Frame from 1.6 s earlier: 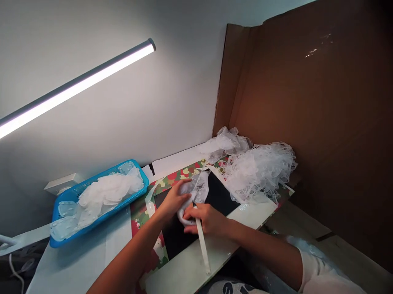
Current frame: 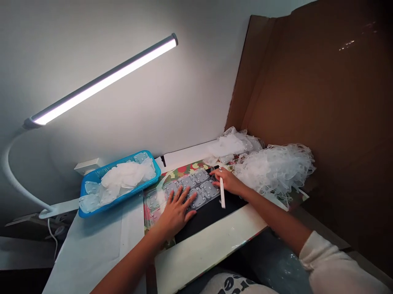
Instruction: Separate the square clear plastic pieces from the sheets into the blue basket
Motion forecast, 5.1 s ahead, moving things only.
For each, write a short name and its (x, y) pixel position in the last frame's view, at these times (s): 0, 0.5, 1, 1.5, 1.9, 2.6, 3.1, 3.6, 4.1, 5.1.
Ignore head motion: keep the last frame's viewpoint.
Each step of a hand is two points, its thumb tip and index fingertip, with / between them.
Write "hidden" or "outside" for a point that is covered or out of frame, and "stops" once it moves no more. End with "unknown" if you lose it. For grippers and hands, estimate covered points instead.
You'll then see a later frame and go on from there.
white pen-shaped craft knife: (222, 191) (255, 213) (226, 176) (233, 190) (235, 200) (223, 195) (225, 205) (246, 166) (229, 174) (214, 186)
clear plastic sheet of squares: (190, 192) (185, 204) (182, 203) (178, 206) (178, 207) (179, 208) (179, 208) (179, 207) (180, 206) (184, 205)
square clear plastic piece: hidden hidden hidden hidden hidden hidden hidden (217, 171) (203, 196) hidden
left hand: (194, 210)/(197, 194) (181, 221)/(187, 215) (201, 215)/(206, 198) (205, 211)/(208, 197) (203, 212)/(210, 198) (203, 222)/(207, 205) (202, 222)/(208, 206) (205, 216)/(207, 202) (209, 191)/(204, 190) (186, 216)/(188, 204)
right hand: (214, 183)/(220, 182) (229, 199)/(230, 203) (208, 185)/(208, 184) (215, 187)/(220, 191) (220, 191)/(225, 196) (209, 202)/(213, 203) (207, 203)/(210, 206) (225, 165)/(231, 170) (212, 180)/(217, 183) (199, 189)/(203, 192)

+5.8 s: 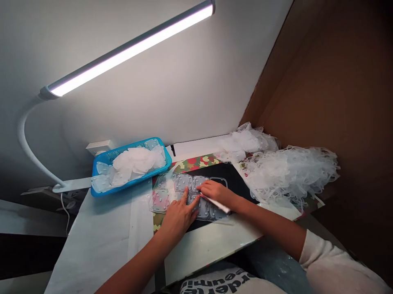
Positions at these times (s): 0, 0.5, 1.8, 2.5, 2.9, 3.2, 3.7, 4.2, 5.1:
white pen-shaped craft knife: (216, 203) (241, 170) (225, 165) (228, 169) (218, 181) (216, 191) (251, 164) (233, 166) (239, 163)
clear plastic sheet of squares: (189, 197) (197, 200) (201, 197) (207, 192) (204, 193) (203, 193) (215, 196) (218, 197) (217, 192)
square clear plastic piece: hidden (211, 174) (195, 196) hidden hidden hidden hidden hidden hidden
square clear plastic piece: hidden hidden hidden hidden hidden hidden (221, 164) (200, 185) (185, 177)
left hand: (196, 209)/(199, 197) (198, 183)/(201, 187) (194, 187)/(194, 188) (187, 197)/(199, 188) (188, 200)/(203, 187) (187, 200)/(202, 188) (193, 185)/(203, 177) (206, 180)/(202, 185) (184, 165)/(183, 169)
right hand: (202, 195)/(202, 196) (221, 169)/(225, 174) (217, 170)/(220, 172) (211, 173)/(215, 177) (205, 183)/(207, 186) (204, 187)/(204, 190) (232, 158)/(237, 165) (211, 173)/(214, 176) (220, 166)/(225, 170)

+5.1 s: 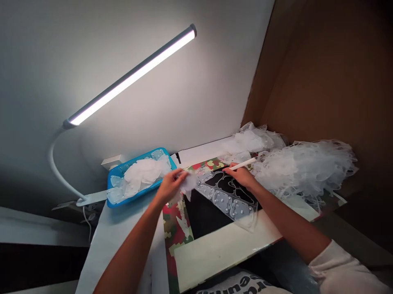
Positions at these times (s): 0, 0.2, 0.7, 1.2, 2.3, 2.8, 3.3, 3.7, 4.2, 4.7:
white pen-shaped craft knife: (242, 164) (245, 169) (248, 203) (219, 180) (223, 168) (224, 174) (220, 170) (235, 163) (283, 197) (286, 212)
clear plastic sheet of squares: (222, 196) (217, 198) (218, 198) (219, 202) (221, 204) (218, 204) (219, 204) (226, 205) stops
square clear plastic piece: (189, 183) (153, 162) hidden hidden hidden hidden hidden hidden hidden hidden
square clear plastic piece: hidden hidden hidden hidden (204, 169) (199, 189) (200, 189) (197, 187) stops
left hand: (186, 172)/(187, 176) (155, 150)/(157, 153) (186, 179)/(189, 172) (211, 215)/(203, 194) (207, 213)/(201, 197) (203, 179)/(205, 183) (202, 184)/(199, 189) (196, 181)/(196, 183) (186, 174)/(196, 171) (190, 175)/(199, 174)
right hand: (224, 169)/(229, 173) (226, 171)/(229, 175) (234, 192)/(236, 197) (206, 185)/(210, 188) (209, 165)/(209, 168) (204, 182)/(209, 185) (203, 175)/(210, 178) (217, 165)/(221, 169) (252, 188)/(256, 194) (256, 198)/(259, 203)

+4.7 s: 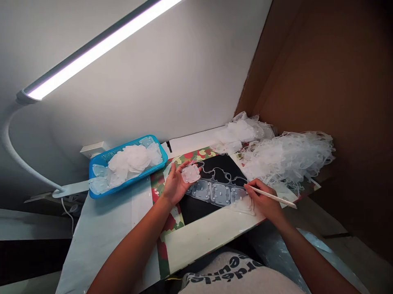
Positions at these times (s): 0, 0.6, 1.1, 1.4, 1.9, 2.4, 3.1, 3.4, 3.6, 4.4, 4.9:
white pen-shaped craft knife: (272, 197) (245, 176) (253, 183) (246, 190) (234, 192) (224, 206) (251, 183) (251, 168) (245, 167) (247, 190) (232, 180)
clear plastic sheet of squares: (220, 192) (205, 182) (203, 181) (204, 177) (201, 176) (197, 175) (196, 172) (200, 174) (200, 174) (200, 171) (197, 174)
square clear plastic piece: hidden hidden hidden hidden hidden hidden (220, 185) (223, 186) (223, 186) (213, 180) hidden
left hand: (182, 164)/(192, 162) (183, 161)/(182, 157) (177, 155)/(176, 149) (206, 180)/(207, 169) (213, 207)/(213, 192) (208, 208)/(212, 194) (224, 173)/(223, 179) (225, 181)/(221, 181) (224, 181)/(222, 182) (213, 174)/(214, 174) (202, 200)/(204, 188)
right hand: (245, 185)/(248, 189) (230, 173)/(231, 177) (233, 176)/(234, 180) (227, 189)/(230, 194) (217, 191)/(220, 195) (215, 193)/(211, 195) (229, 178)/(230, 183) (231, 171)/(233, 176) (227, 171)/(232, 177) (230, 182)/(229, 186) (218, 181)/(220, 185)

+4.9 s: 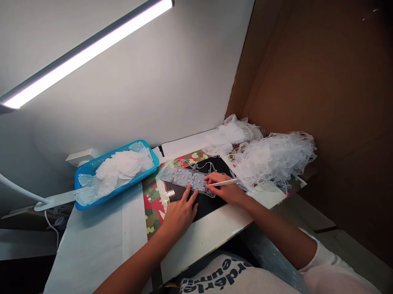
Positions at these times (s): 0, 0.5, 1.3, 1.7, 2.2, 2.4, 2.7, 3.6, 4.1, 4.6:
white pen-shaped craft knife: (223, 183) (212, 187) (246, 162) (230, 186) (222, 170) (227, 169) (233, 201) (210, 184) (211, 191) (230, 180)
clear plastic sheet of squares: (190, 179) (189, 179) (196, 178) (192, 177) (195, 177) (198, 175) (199, 177) (195, 175) stops
square clear plastic piece: hidden hidden (218, 164) (199, 180) (205, 192) (205, 191) (177, 185) hidden hidden hidden
left hand: (195, 205)/(197, 192) (194, 206)/(196, 192) (192, 210)/(197, 196) (200, 172)/(200, 185) (204, 184)/(203, 186) (203, 184)/(203, 186) (184, 174)/(188, 180) (190, 200)/(194, 188) (190, 202)/(194, 189) (194, 171)/(195, 185)
right hand: (209, 185)/(212, 188) (198, 190)/(201, 192) (224, 160)/(228, 166) (208, 182)/(212, 187) (206, 176)/(212, 181) (215, 170)/(217, 174) (217, 187)/(219, 191) (197, 186)/(200, 189) (201, 180)/(199, 182) (208, 179)/(210, 184)

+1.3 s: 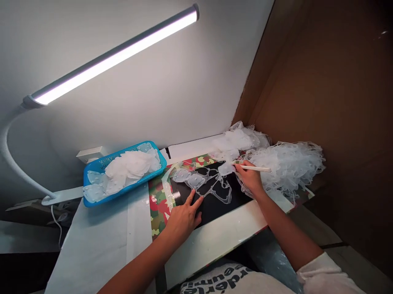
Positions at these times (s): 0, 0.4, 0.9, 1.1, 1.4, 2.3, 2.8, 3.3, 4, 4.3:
white pen-shaped craft knife: (254, 168) (238, 191) (230, 175) (234, 174) (240, 206) (216, 188) (217, 195) (238, 185) (225, 171) (227, 171)
square clear plastic piece: (225, 169) (206, 184) (212, 196) (212, 195) (183, 187) hidden hidden hidden hidden hidden
square clear plastic piece: hidden hidden hidden hidden hidden hidden hidden (199, 178) (206, 191) (205, 192)
left hand: (198, 214)/(202, 200) (208, 175)/(206, 189) (211, 188)/(210, 190) (210, 187)/(209, 189) (191, 176)/(195, 182) (196, 204)/(199, 191) (195, 205)/(199, 192) (202, 174)/(201, 188) (206, 188)/(207, 189) (205, 188)/(205, 189)
right hand: (232, 165)/(235, 172) (216, 186)/(220, 191) (213, 180)/(218, 185) (222, 175)/(224, 178) (224, 192)/(225, 196) (203, 189)/(206, 192) (207, 184)/(205, 186) (216, 183)/(218, 188) (212, 175)/(216, 180) (218, 172)/(222, 176)

